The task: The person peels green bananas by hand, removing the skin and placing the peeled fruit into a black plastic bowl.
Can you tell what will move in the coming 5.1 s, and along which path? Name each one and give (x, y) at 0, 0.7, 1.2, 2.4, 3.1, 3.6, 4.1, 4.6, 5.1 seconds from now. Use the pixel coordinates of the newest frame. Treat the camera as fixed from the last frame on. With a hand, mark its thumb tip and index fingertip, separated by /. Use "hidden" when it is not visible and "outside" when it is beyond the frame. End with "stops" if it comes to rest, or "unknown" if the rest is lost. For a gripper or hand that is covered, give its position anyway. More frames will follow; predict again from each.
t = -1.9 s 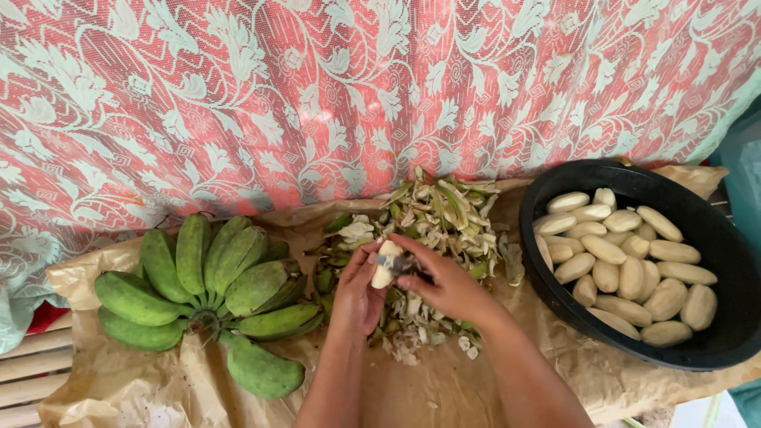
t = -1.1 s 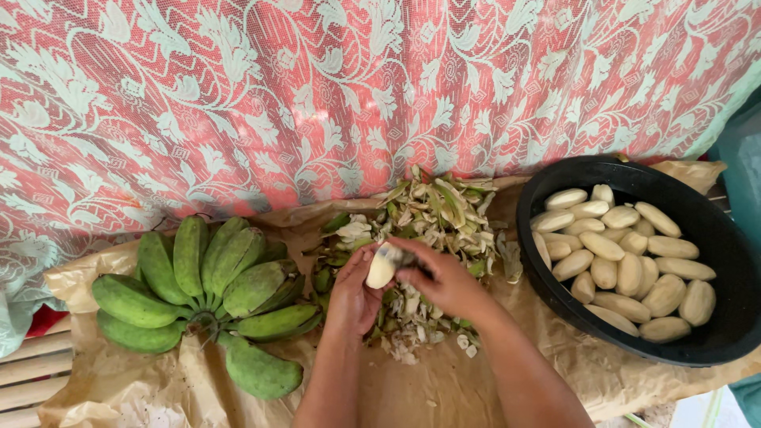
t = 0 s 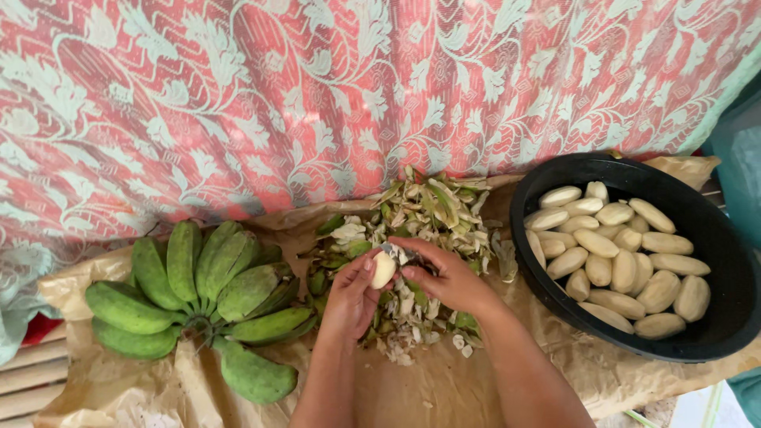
small yellow-handled knife: (410, 259) (398, 277) (399, 274) (400, 269) (395, 277) (390, 286) (395, 278) (407, 258) (396, 296)
right hand: (404, 274)/(393, 242) (393, 292)/(388, 240) (386, 290)/(387, 232) (390, 286)/(390, 233) (387, 292)/(386, 242) (391, 305)/(393, 245) (385, 292)/(384, 236) (396, 273)/(391, 234) (394, 315)/(392, 249)

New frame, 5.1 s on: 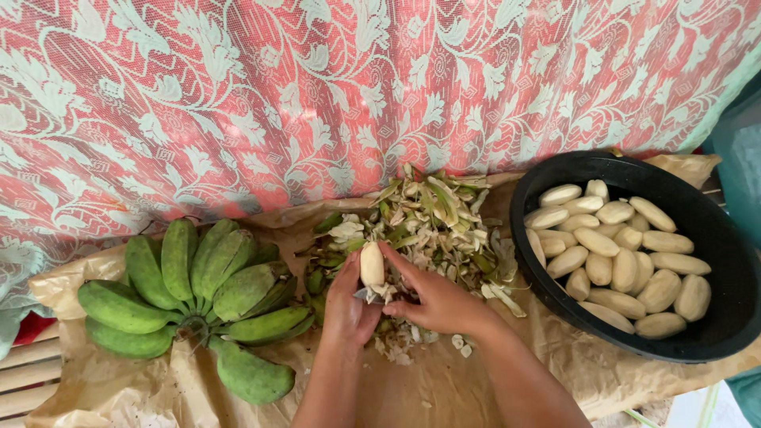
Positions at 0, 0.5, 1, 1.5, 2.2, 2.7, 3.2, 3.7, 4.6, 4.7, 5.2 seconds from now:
peeled pale banana: (372, 265) (375, 261) (356, 251) (355, 254) (354, 254) (352, 258) (365, 258) (382, 268) (372, 266) (378, 268) (362, 259)
small yellow-handled knife: (392, 295) (401, 281) (394, 258) (392, 271) (382, 276) (389, 271) (393, 282) (405, 270) (405, 265) (408, 275) (419, 270)
left hand: (354, 259)/(368, 248) (355, 255)/(372, 242) (341, 253)/(344, 233) (343, 262)/(335, 244) (343, 264)/(333, 246) (341, 267)/(334, 246) (344, 255)/(353, 238) (369, 260)/(375, 245) (365, 261)/(366, 241) (376, 269)/(369, 241) (358, 256)/(358, 233)
right hand: (391, 314)/(388, 247) (394, 295)/(392, 236) (390, 276)/(393, 240) (381, 269)/(376, 245) (374, 287)/(374, 247) (379, 275)/(373, 249) (381, 298)/(377, 240) (398, 286)/(391, 244) (401, 279)/(390, 241) (398, 285)/(384, 246) (412, 265)/(395, 235)

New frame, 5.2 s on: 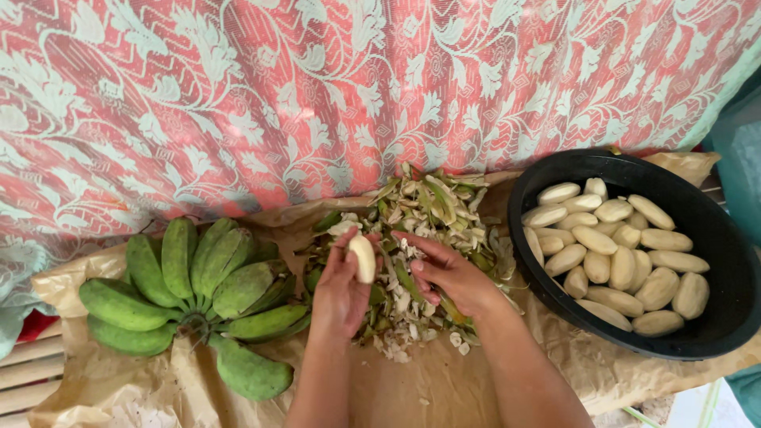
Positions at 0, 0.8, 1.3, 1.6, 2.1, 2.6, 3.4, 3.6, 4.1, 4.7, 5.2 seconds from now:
peeled pale banana: (363, 258) (352, 260) (361, 264) (364, 264) (370, 265) (362, 264) (339, 234) (461, 185) hidden hidden hidden
small yellow-handled knife: (419, 270) (378, 290) (393, 274) (393, 275) (395, 284) (392, 288) (404, 262) (393, 262) (367, 263) (335, 264) (376, 250)
small green banana: hidden hidden hidden hidden hidden hidden (318, 277) (318, 277) (318, 277) (318, 277) (342, 243)
left hand: (358, 256)/(359, 233) (339, 254)/(354, 231) (349, 257)/(366, 232) (354, 259)/(364, 235) (360, 260)/(374, 235) (352, 257)/(370, 235) (349, 239)/(334, 209) (457, 209)/(465, 160) (424, 268)/(416, 222) (322, 390)/(299, 341) (317, 258)/(303, 235)
right hand: (412, 265)/(395, 235) (374, 308)/(366, 256) (382, 289)/(371, 247) (384, 291)/(377, 248) (390, 301)/(386, 242) (385, 304)/(383, 243) (401, 277)/(404, 241) (392, 285)/(391, 248) (407, 277)/(405, 239) (342, 279)/(343, 246) (366, 264)/(377, 222)

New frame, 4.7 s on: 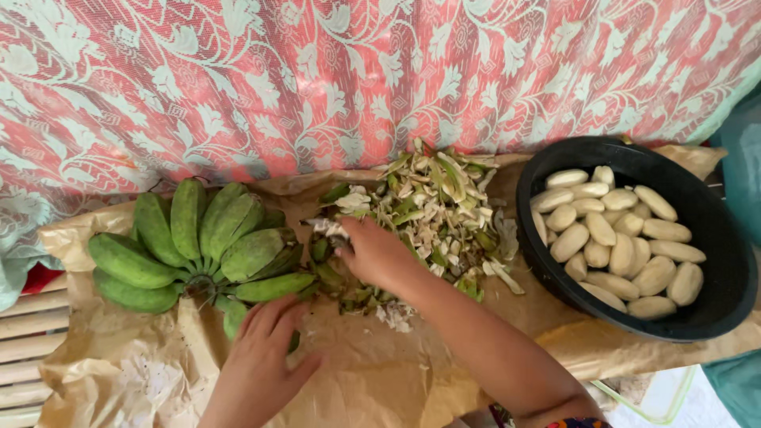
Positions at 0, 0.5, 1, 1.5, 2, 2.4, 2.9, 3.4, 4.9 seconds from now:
small yellow-handled knife: (337, 239) (377, 227) (400, 248) (401, 264) (400, 259) (388, 246) (394, 243) (387, 243) (405, 248)
small green banana: (320, 248) (344, 221) (346, 216) (349, 237) (356, 248) (323, 229) (332, 212) (336, 216) (357, 222)
left hand: (317, 355)/(298, 308) (319, 235)/(307, 212) (344, 230)/(337, 200) (357, 251)/(346, 229) (353, 264)/(343, 246) (320, 251)/(307, 237) (327, 226)/(322, 212) (340, 231)/(323, 206) (348, 231)/(350, 202)
right hand: (342, 254)/(346, 222) (367, 240)/(380, 201) (386, 233)/(375, 208) (383, 251)/(373, 227) (390, 230)/(390, 240) (364, 211)/(368, 221) (372, 212)/(379, 230) (370, 228)/(371, 204) (387, 218)/(389, 198)

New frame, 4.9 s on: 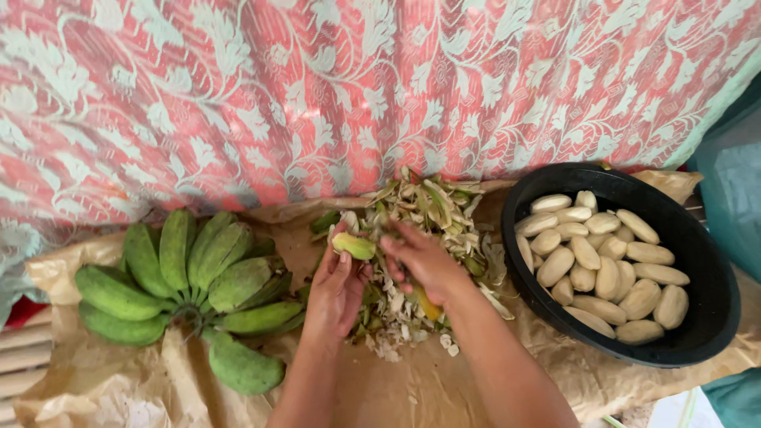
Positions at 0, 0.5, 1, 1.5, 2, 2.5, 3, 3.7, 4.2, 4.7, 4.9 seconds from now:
small yellow-handled knife: (402, 270) (393, 256) (398, 275) (395, 271) (399, 268) (416, 264) (386, 267) (401, 268) (406, 270) (400, 261) (390, 270)
small green banana: (354, 246) (345, 225) (346, 234) (352, 231) (361, 234) (366, 239) (342, 230) (350, 233) (357, 238) (349, 232) (341, 232)
left hand: (345, 254)/(346, 225) (339, 229)/(342, 209) (340, 235)/(333, 211) (356, 240)/(346, 217) (362, 244)/(353, 215) (362, 248)/(357, 219) (330, 238)/(332, 221) (339, 237)/(344, 213) (360, 248)/(354, 218) (344, 243)/(341, 220) (336, 239)/(336, 225)
right hand: (384, 240)/(385, 220) (373, 259)/(364, 219) (378, 253)/(367, 230) (372, 255)/(365, 224) (381, 257)/(370, 222) (400, 241)/(387, 221) (369, 258)/(367, 225) (386, 248)/(375, 231) (386, 258)/(373, 234) (388, 236)/(387, 238) (374, 253)/(364, 230)

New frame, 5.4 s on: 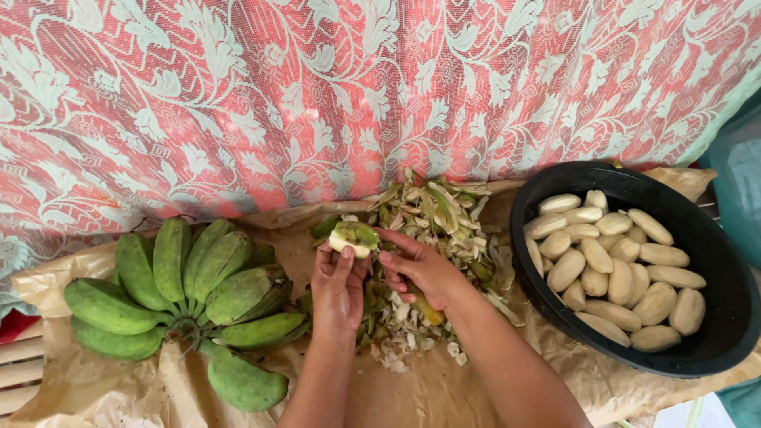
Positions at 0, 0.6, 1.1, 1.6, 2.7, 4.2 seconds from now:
small green banana: (350, 243) (359, 243) (364, 244) (353, 244) (365, 249) (367, 251)
left hand: (345, 251)/(339, 238) (356, 252)/(346, 235) (347, 253)/(348, 238) (349, 249)/(347, 234) (367, 260)/(354, 233) (363, 259)/(357, 231)
right hand: (382, 255)/(371, 232) (388, 262)/(375, 237) (395, 253)/(395, 255) (378, 269)/(367, 253) (392, 256)/(411, 275) (394, 250)/(411, 279)

